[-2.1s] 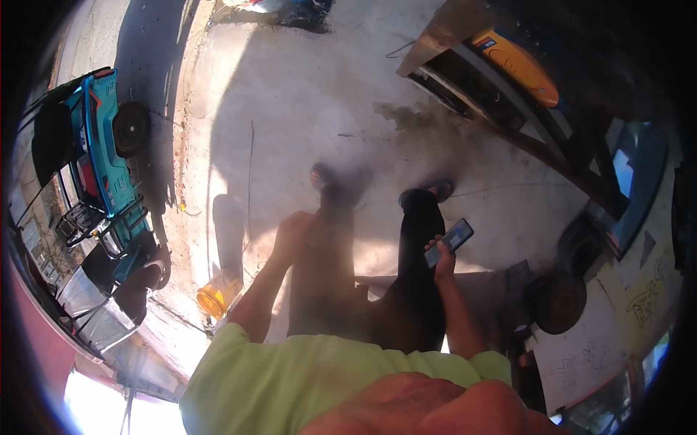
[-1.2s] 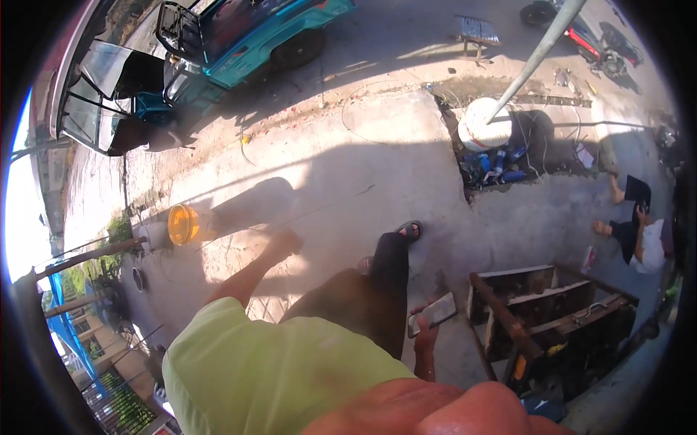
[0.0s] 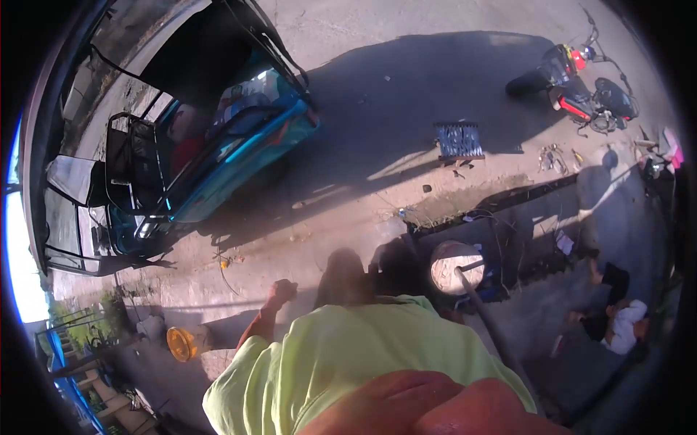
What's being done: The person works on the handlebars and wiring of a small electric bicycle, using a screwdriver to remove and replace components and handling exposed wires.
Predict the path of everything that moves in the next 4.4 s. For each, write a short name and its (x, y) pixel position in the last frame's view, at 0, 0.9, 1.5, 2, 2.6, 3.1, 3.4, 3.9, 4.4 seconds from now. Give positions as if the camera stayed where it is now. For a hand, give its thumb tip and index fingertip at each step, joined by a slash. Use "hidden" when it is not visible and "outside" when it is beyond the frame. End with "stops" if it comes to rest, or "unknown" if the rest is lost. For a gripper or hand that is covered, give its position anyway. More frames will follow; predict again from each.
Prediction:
black smartphone: hidden hidden (506, 103) (474, 118) (458, 150) (474, 143) stops
small metal hex key: hidden hidden hidden (442, 14) (458, 31) hidden hidden hidden hidden
left hand: (295, 284)/(294, 290) (377, 73)/(370, 78) (397, 41)/(392, 43) (442, 7)/(439, 7) (463, 27)/(460, 25) (481, 44)/(479, 44) (483, 37)/(479, 36) (501, 17)/(498, 17) (530, 18)/(528, 18)
right hand: (448, 299)/(442, 301) (467, 176)/(464, 182) (508, 89)/(503, 91) (479, 112)/(475, 114) (458, 149)/(456, 152) (482, 91)/(483, 96) (544, 49)/(553, 70) (535, 5)/(542, 10) (544, 12)/(544, 14)

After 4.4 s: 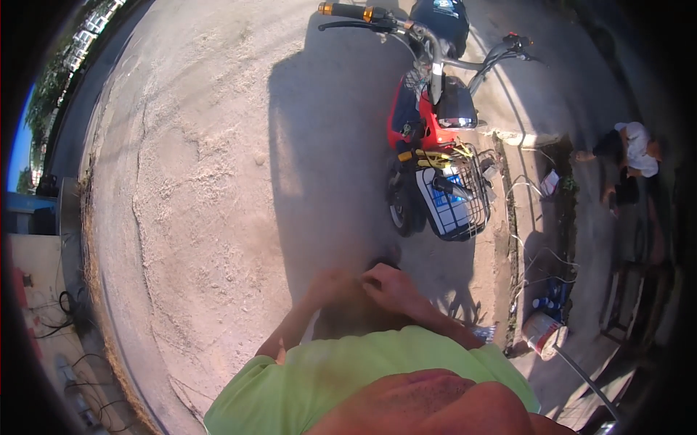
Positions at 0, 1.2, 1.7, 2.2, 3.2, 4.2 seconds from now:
small metal hex key: hidden hidden hidden hidden (385, 48) (374, 32)
left hand: (344, 275)/(343, 280) (302, 134)/(304, 137) (290, 90)/(291, 93) (328, 50)/(330, 55) (386, 46)/(385, 50) (375, 31)/(374, 35)
right hand: (367, 286)/(365, 279) (314, 150)/(319, 150) (357, 111)/(364, 113) (403, 94)/(412, 101) (392, 17)/(406, 27) (389, 15)/(403, 22)

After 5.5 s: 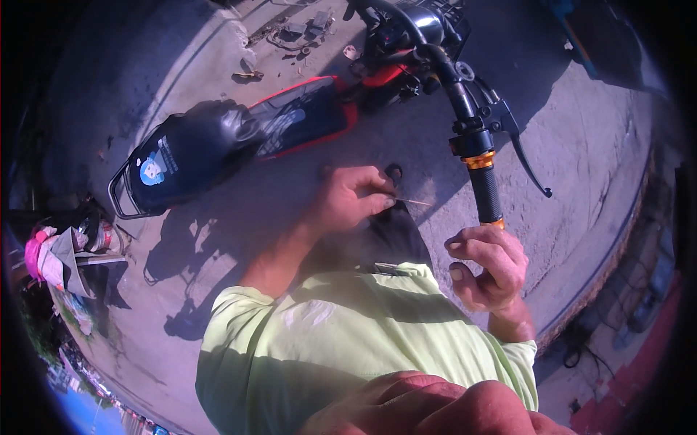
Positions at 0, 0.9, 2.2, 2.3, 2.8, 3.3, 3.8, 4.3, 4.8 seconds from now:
small metal hex key: (408, 201) hidden (418, 184) (426, 182) (435, 166) (442, 166) (449, 166) (450, 187) hidden
left hand: (388, 202)/(389, 196) (449, 228)/outside (480, 133)/(498, 83) (479, 126)/(502, 88) (490, 129)/(514, 106) (479, 127)/(526, 117) (548, 102)/(498, 85) (521, 106)/(495, 85) (522, 103)/(513, 86)
right hand: (456, 262)/(460, 248) (447, 226)/(449, 213) (419, 184)/(422, 175) (425, 183)/(427, 172) (430, 173)/(442, 160) (440, 174)/(444, 163) (448, 173)/(451, 163) (453, 193)/(449, 186) (452, 237)/(451, 231)

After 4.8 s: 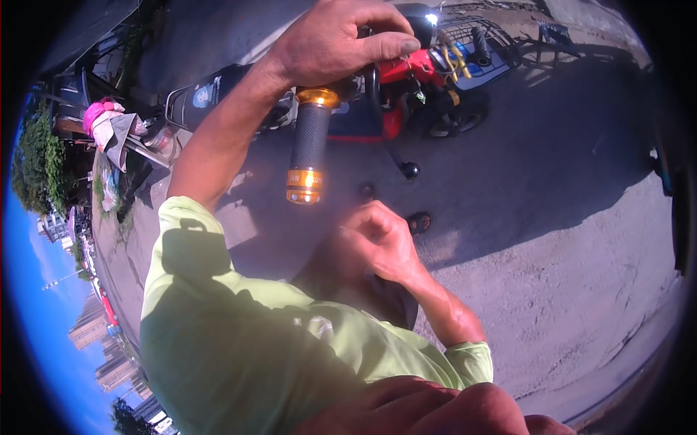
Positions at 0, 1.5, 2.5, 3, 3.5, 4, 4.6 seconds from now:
small metal hex key: hidden (313, 168) (350, 112) (352, 108) (325, 116) (325, 121) hidden
left hand: (409, 45)/(413, 33) (309, 172)/(313, 169) (348, 123)/(349, 104) (352, 115)/(354, 98) (323, 128)/(328, 106) (323, 136)/(329, 112) (325, 126)/(333, 115)
right hand: (347, 234)/(349, 227) (322, 97)/(340, 28) (315, 113)/(360, 43) (311, 140)/(372, 72) (320, 128)/(377, 46) (323, 124)/(376, 52) (313, 105)/(356, 45)

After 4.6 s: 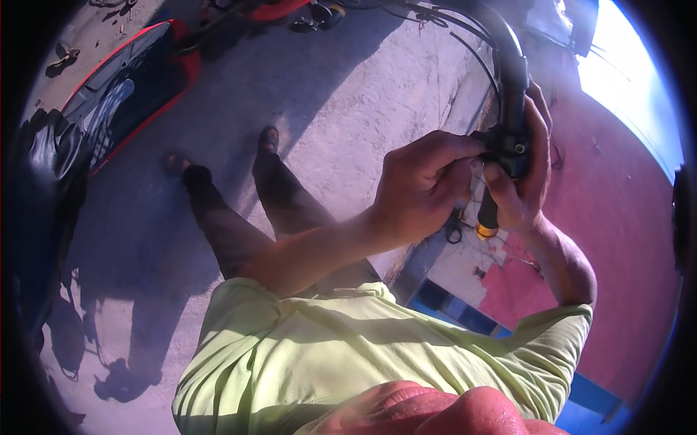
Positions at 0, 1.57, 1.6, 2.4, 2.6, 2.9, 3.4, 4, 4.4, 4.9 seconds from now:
left hand: (469, 166)/(476, 153) (464, 137)/(461, 134) (464, 137)/(461, 133) (421, 111)/(423, 107) (434, 112)/(435, 105) (446, 114)/(447, 106) (459, 119)/(460, 130) (472, 118)/(468, 112) (489, 137)/(477, 132) (452, 121)/(456, 136)
right hand: (495, 165)/(521, 93) (493, 152)/(505, 81) (494, 152)/(506, 80) (480, 147)/(511, 77) (481, 151)/(511, 77) (481, 149)/(513, 77) (482, 149)/(512, 77) (483, 151)/(513, 79) (491, 162)/(521, 86) (490, 151)/(516, 84)

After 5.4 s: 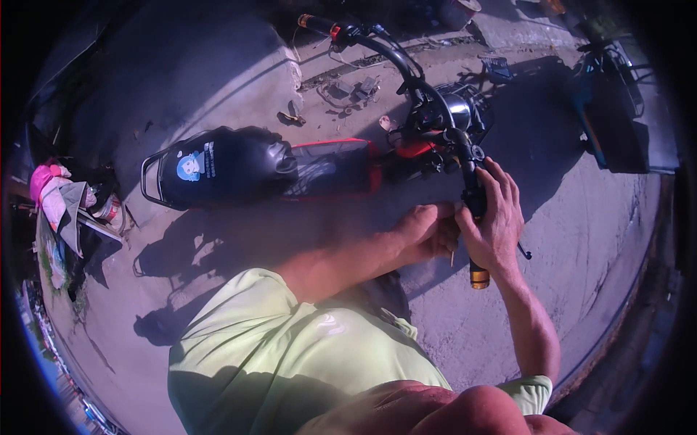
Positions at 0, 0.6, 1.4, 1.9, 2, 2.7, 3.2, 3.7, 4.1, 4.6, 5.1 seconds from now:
small metal hex key: (453, 250) (450, 257) (462, 262) (463, 255) (463, 253) (457, 236) (457, 237) (454, 235) (444, 219) (432, 201) (420, 185)
left hand: (454, 199)/(459, 213) (454, 198)/(458, 218) (453, 210)/(464, 225) (456, 205)/(473, 216) (456, 205)/(474, 211) (456, 225)/(448, 217) (453, 223)/(441, 219) (456, 220)/(449, 210) (458, 213)/(459, 202) (447, 215)/(447, 206) (442, 198)/(436, 207)
right hand: (465, 210)/(483, 170) (466, 212)/(483, 170) (480, 212)/(485, 179) (473, 218)/(468, 187) (465, 235)/(452, 221) (457, 245)/(449, 217) (448, 242)/(449, 222) (445, 231)/(448, 215) (445, 210)/(448, 201) (445, 217)/(453, 197) (463, 238)/(469, 217)

